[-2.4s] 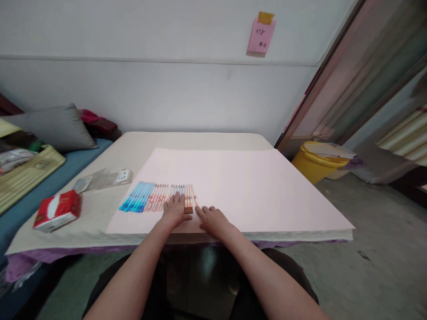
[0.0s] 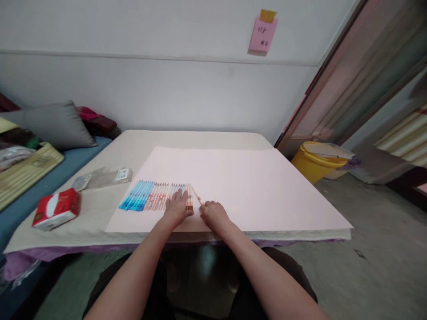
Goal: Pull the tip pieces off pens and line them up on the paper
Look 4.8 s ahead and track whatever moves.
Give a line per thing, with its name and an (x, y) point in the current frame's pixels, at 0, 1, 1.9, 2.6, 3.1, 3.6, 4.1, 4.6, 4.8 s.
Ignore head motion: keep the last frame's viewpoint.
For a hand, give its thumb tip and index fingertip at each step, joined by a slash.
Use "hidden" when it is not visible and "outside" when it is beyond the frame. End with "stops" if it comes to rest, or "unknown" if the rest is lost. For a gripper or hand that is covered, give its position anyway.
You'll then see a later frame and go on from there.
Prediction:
beige pen with brown end: (197, 196) (197, 200) (188, 197) (189, 195) (189, 189) (201, 175) (203, 179) stops
left hand: (191, 212)/(187, 193) (191, 207)/(188, 193) (182, 189)/(183, 185) (188, 190)/(186, 190) (187, 186)/(185, 184) (199, 173)/(197, 170) (199, 178)/(199, 174) (191, 172)/(193, 169) (192, 173)/(194, 170)
right hand: (204, 213)/(204, 211) (201, 209)/(200, 205) (196, 208)/(193, 207) (199, 200)/(198, 203) (205, 189)/(200, 196) (211, 173)/(208, 180) (209, 177)/(207, 185) (208, 181)/(203, 186) (207, 179)/(201, 187)

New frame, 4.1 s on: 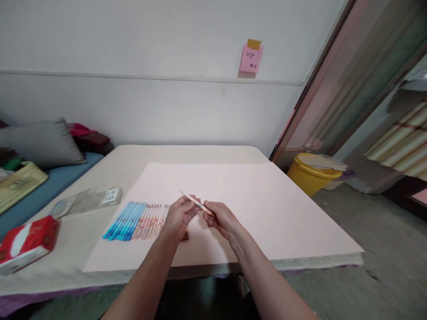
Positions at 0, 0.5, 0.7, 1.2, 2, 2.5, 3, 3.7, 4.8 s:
left hand: (194, 202)/(194, 197) (185, 196)/(187, 192) (186, 198)/(188, 193) (188, 198)/(190, 199) (193, 199)/(191, 204) (194, 202)/(193, 202) (192, 202)/(191, 203) (191, 200)/(190, 203) (181, 201)/(183, 202)
right hand: (205, 201)/(203, 209) (203, 207)/(198, 212) (203, 205)/(196, 214) (200, 209)/(197, 216) (199, 212)/(198, 218) (200, 212)/(200, 212) (200, 213)/(202, 215) (201, 214)/(203, 217) (206, 208)/(206, 211)

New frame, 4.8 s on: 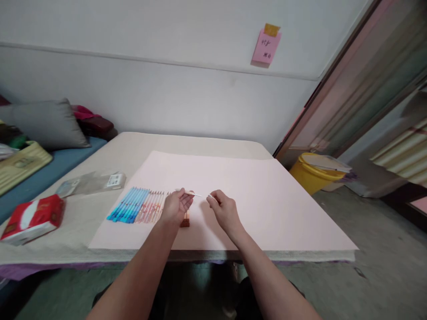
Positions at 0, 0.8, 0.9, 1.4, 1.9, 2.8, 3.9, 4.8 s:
beige pen with brown end: (200, 196) (203, 198) (204, 198) (205, 194) (202, 200) (208, 210) (205, 201) (235, 174)
beige pen tip piece: hidden (183, 192) (181, 191) (192, 194) (195, 197) (202, 206) (202, 200) (233, 176)
left hand: (185, 189)/(187, 191) (183, 189)/(185, 190) (180, 188)/(182, 188) (196, 193)/(195, 194) (200, 197)/(197, 198) (207, 204)/(205, 203) (208, 204)/(205, 205) (220, 204)/(217, 204)
right hand: (210, 197)/(209, 200) (213, 201)/(215, 200) (215, 200)/(216, 200) (215, 197)/(217, 198) (210, 206)/(209, 205) (203, 201)/(205, 205) (205, 207)/(201, 207) unknown

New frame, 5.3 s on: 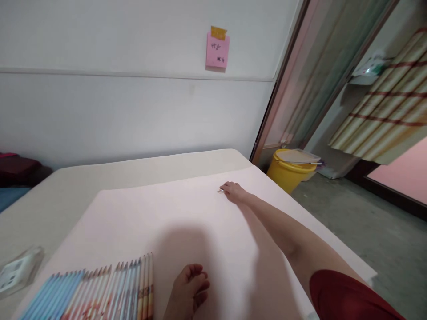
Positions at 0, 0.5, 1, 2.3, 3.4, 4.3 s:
left hand: (204, 272)/(200, 268) (200, 275)/(196, 270) (198, 273)/(194, 269) (195, 273)/(192, 268) outside outside
right hand: (226, 191)/(221, 189) (221, 198)/(224, 188) (223, 192)/(223, 185) (224, 196)/(223, 193) (210, 264)/(210, 244) (211, 265)/(211, 244)

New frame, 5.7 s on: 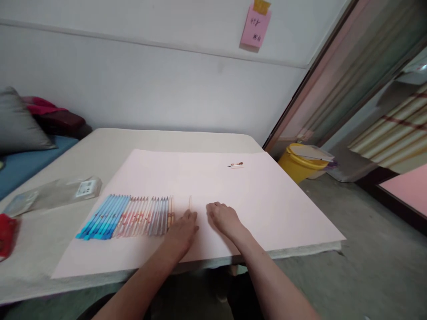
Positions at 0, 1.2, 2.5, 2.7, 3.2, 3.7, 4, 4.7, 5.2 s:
left hand: (193, 225)/(195, 217) (181, 200)/(182, 198) (186, 199)/(184, 201) (186, 199)/(186, 196) (186, 200)/(186, 198) (186, 199)/(184, 201) (179, 197)/(177, 200) (189, 203)/(189, 205) (186, 201)/(184, 203)
right hand: (212, 211)/(211, 211) (195, 213)/(193, 212) (194, 210)/(197, 221) (195, 210)/(196, 219) (195, 211)/(199, 220) (196, 212)/(201, 221) (196, 212)/(201, 220) (206, 199)/(203, 205) (205, 200)/(203, 199)

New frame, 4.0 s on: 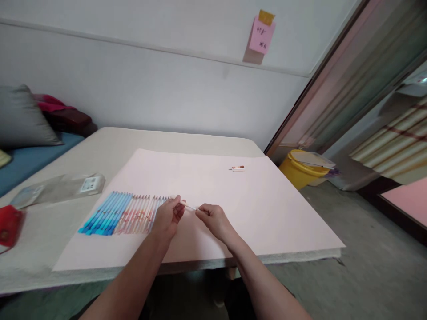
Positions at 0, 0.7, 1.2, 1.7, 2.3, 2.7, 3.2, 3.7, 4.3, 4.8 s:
beige pen with brown end: (190, 208) (197, 211) (194, 210) (194, 210) (192, 207) (196, 204) (197, 201) (197, 202) stops
left hand: (180, 197)/(178, 200) (190, 202)/(190, 204) (188, 201)/(186, 203) (188, 200)/(184, 203) (186, 198)/(183, 201) (173, 196)/(172, 197) (181, 198)/(180, 198) (171, 194)/(172, 195) (172, 194)/(173, 195) (178, 196)/(176, 198)
right hand: (197, 211)/(201, 220) (208, 199)/(204, 206) (206, 200)/(204, 200) (205, 202)/(203, 203) (199, 212)/(200, 210) (209, 207)/(209, 205) stops

